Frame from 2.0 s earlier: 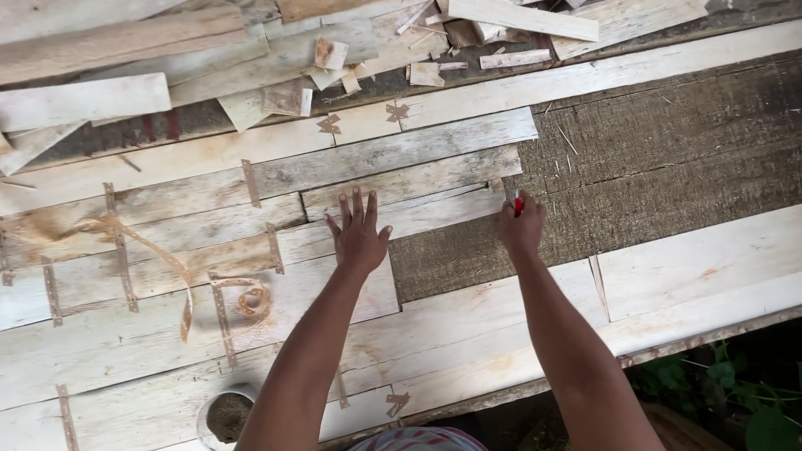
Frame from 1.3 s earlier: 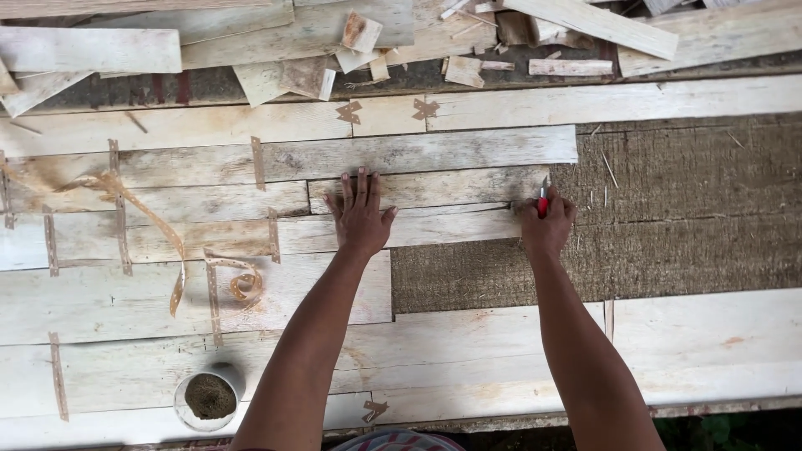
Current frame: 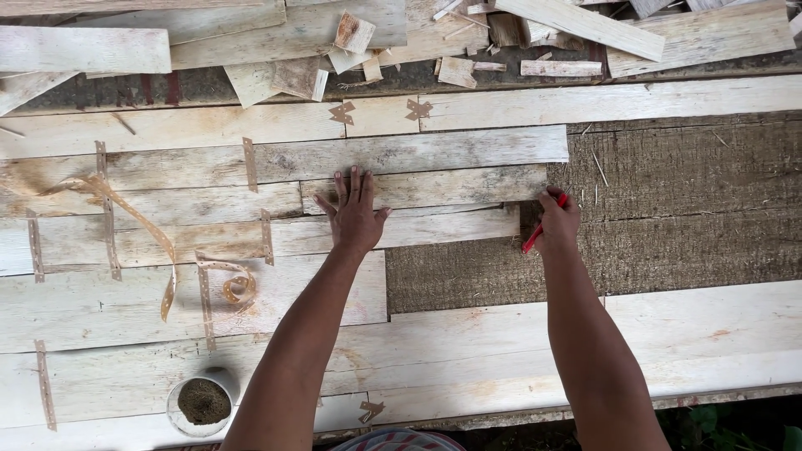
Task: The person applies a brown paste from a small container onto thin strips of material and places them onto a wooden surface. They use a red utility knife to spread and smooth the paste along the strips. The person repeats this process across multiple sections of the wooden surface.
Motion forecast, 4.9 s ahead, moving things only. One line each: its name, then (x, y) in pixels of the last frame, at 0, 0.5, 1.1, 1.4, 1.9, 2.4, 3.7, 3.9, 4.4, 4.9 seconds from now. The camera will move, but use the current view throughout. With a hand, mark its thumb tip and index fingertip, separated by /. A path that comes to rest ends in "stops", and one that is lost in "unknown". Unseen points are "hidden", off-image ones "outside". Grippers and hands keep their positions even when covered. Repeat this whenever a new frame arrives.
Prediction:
red utility knife: (544, 223) (555, 219) (444, 233) (406, 229) (428, 198) (450, 191) (542, 203) (543, 203) (505, 205) (341, 215)
stained wood veneer strip: (425, 189) (448, 195) (361, 166) (354, 189) (389, 187) (420, 190) stops
left hand: (388, 210)/(369, 173) (407, 199)/(398, 172) (394, 229)/(385, 229) (409, 233)/(403, 226) (419, 235)/(414, 209) (386, 215)/(375, 177) (375, 207)/(365, 174) (375, 207)/(364, 174) (324, 200)/(316, 168) (302, 209)/(294, 181)
right hand: (542, 193)/(548, 188) (578, 191)/(574, 197) (408, 242)/(422, 218) (365, 248)/(398, 196) (418, 219)/(402, 168) (446, 211)/(427, 169) (523, 196)/(539, 198) (523, 197)/(539, 198) (484, 202)/(505, 184) (325, 214)/(326, 193)

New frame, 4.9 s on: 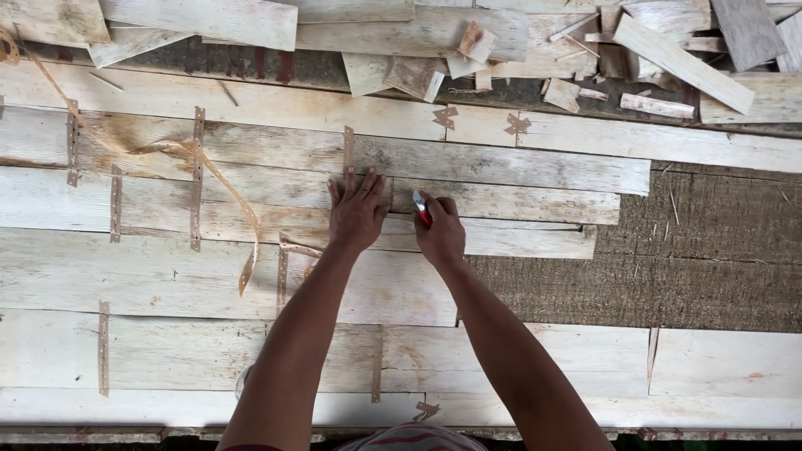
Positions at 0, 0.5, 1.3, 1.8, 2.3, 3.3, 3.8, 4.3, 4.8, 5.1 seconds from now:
red utility knife: (425, 215) (413, 216) (347, 348) (336, 373) (324, 402) stops
long perforated brown paper tape: (227, 185) (227, 185) (226, 188) (224, 183) (205, 193) (163, 228) (160, 238) (164, 244) (186, 241) (177, 245)
left hand: (388, 205)/(385, 176) (386, 206)/(387, 178) (283, 305)/(275, 303) (303, 311)/(302, 309) (257, 328)/(259, 329) (249, 347)/(254, 342) (231, 360)/(238, 354) (245, 359)/(255, 358) (246, 337)/(253, 325) (248, 343)/(224, 312)
right hand: (417, 214)/(420, 193) (410, 217)/(413, 197) (344, 343)/(353, 321) (334, 345)/(341, 321) (323, 340)/(327, 330) (262, 355)/(268, 345) (251, 357)/(254, 351) (218, 391)/(228, 385) (279, 396)/(287, 395) (286, 405)/(294, 407)

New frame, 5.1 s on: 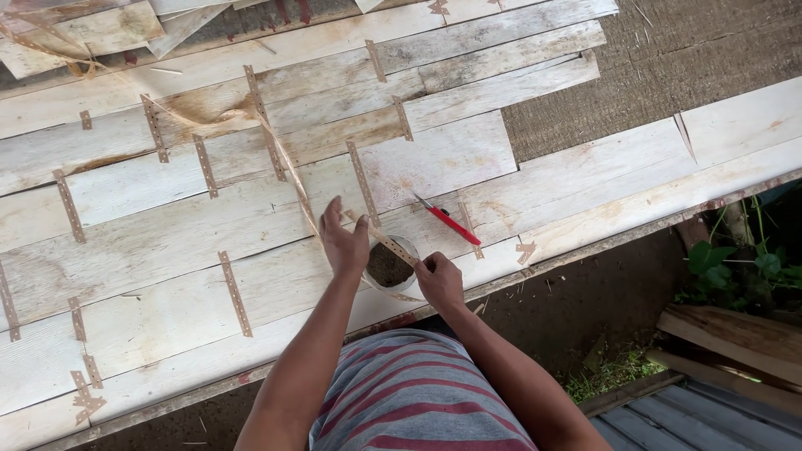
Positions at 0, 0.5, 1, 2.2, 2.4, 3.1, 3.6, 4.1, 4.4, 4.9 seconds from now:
long perforated brown paper tape: (282, 153) (284, 155) (287, 157) (282, 155) (284, 153) (279, 148) (256, 132) (254, 111) (264, 84) (289, 99)
small plastic container with brown contents: (390, 263) (392, 262) (384, 259) (333, 228) stops
left hand: (366, 218)/(337, 198) (419, 294)/(408, 252) (401, 284)/(394, 249) (379, 252)/(363, 217) (411, 262)/(402, 259) (406, 198)/(404, 196) (401, 66)/(396, 58) (378, 54)/(371, 52) (387, 15)/(378, 12) (432, 67)/(424, 66)
right hand: (416, 262)/(421, 270) (415, 261)/(423, 270) (411, 266)/(418, 272) (424, 263)/(427, 271) (424, 262)/(427, 271) (422, 255)/(421, 267) (402, 176)/(396, 166) (384, 162)/(369, 161) (401, 136)/(384, 138) (447, 111)/(450, 111)

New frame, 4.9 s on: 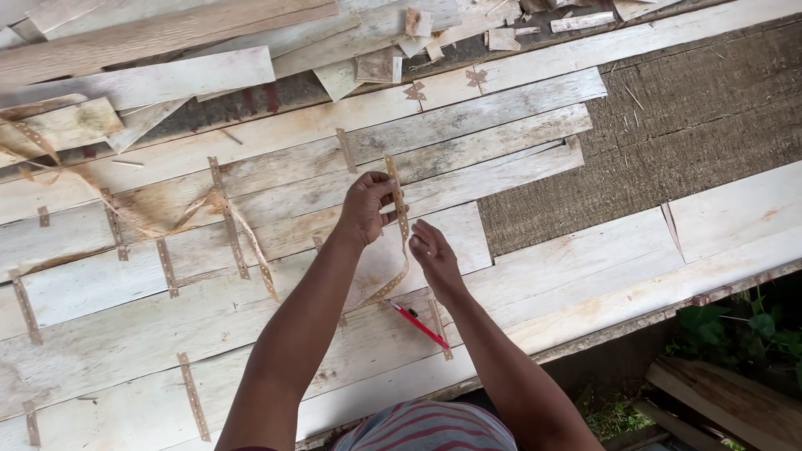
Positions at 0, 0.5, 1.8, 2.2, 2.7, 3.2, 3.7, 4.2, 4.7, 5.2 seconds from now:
left hand: (398, 182)/(390, 179) (384, 156)/(382, 156) (391, 151)/(384, 149) (380, 143)/(380, 137) (425, 173)/(409, 140) (410, 185)/(397, 151) (411, 187)/(398, 151) (412, 190)/(399, 149) (393, 178)/(393, 151) (399, 178)/(393, 149)
right hand: (410, 237)/(418, 222) (403, 205)/(402, 214) (403, 199)/(402, 208) (403, 200)/(402, 208) (402, 197)/(400, 208) (402, 195)/(402, 207) (404, 198)/(405, 206) (419, 203)/(423, 215) (398, 181)/(420, 175) (403, 195)/(419, 183)

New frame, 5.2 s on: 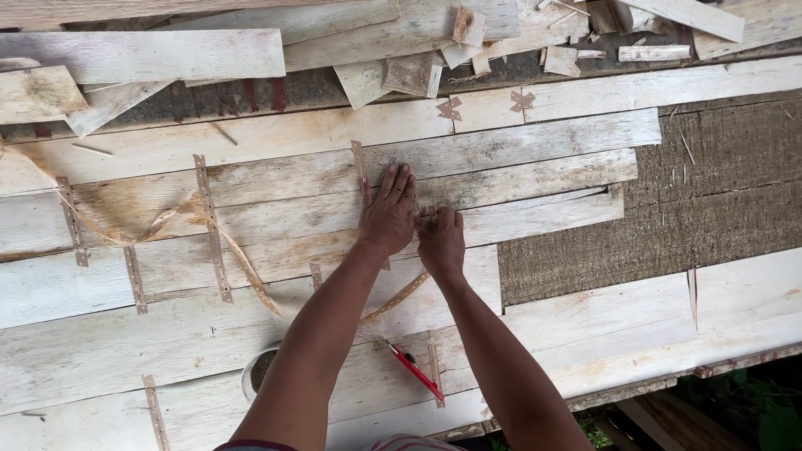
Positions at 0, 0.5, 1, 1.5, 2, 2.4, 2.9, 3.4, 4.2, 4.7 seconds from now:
red utility knife: (415, 371) (415, 371) (415, 371) (415, 371) (415, 371) (415, 371) (415, 371) (415, 371) (398, 365) (422, 397)
long perforated brown paper tape: (241, 257) (235, 251) (226, 246) (210, 269) (187, 314) (155, 344) (126, 394) (147, 341) (199, 290) (189, 290)
small plastic container with brown contents: (261, 372) (261, 372) (261, 372) (261, 372) (261, 372) (261, 372) (287, 357) (299, 351) (397, 330) (397, 330)
left hand: (415, 211)/(414, 177) (419, 220)/(418, 187) (405, 272)/(414, 242) (402, 362)/(398, 351) (312, 417)/(313, 417) (201, 447)/outside outside outside/(130, 449) (269, 420)/(257, 394) (347, 425)/(340, 389)
right hand: (416, 229)/(437, 218) (420, 234)/(436, 222) (426, 251)/(434, 235) (415, 334)/(416, 320) (334, 371)/(344, 347) (254, 414)/(253, 389) (282, 391)/(296, 366) (298, 408)/(301, 375) (392, 385)/(410, 364) (400, 400)/(406, 394)

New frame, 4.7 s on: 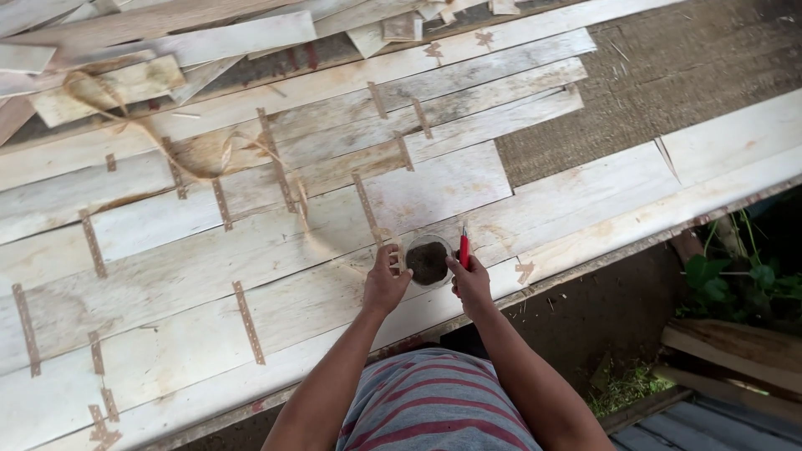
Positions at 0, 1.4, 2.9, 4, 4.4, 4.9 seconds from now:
red utility knife: (464, 251) (565, 203) (551, 241) (497, 214) (500, 220) (500, 220)
long perforated brown paper tape: (276, 160) (380, 158) (418, 201) (384, 176) (378, 175) (374, 176)
left hand: (407, 270)/(396, 247) (551, 210)/(539, 218) (531, 241)/(522, 235) (455, 248)/(453, 249) (455, 232)/(455, 234) (418, 244)/(417, 243)
right hand: (446, 257)/(450, 259) (548, 203)/(541, 199) (527, 244)/(525, 238) (502, 225)/(499, 221) (470, 258)/(458, 252) (447, 267)/(448, 280)

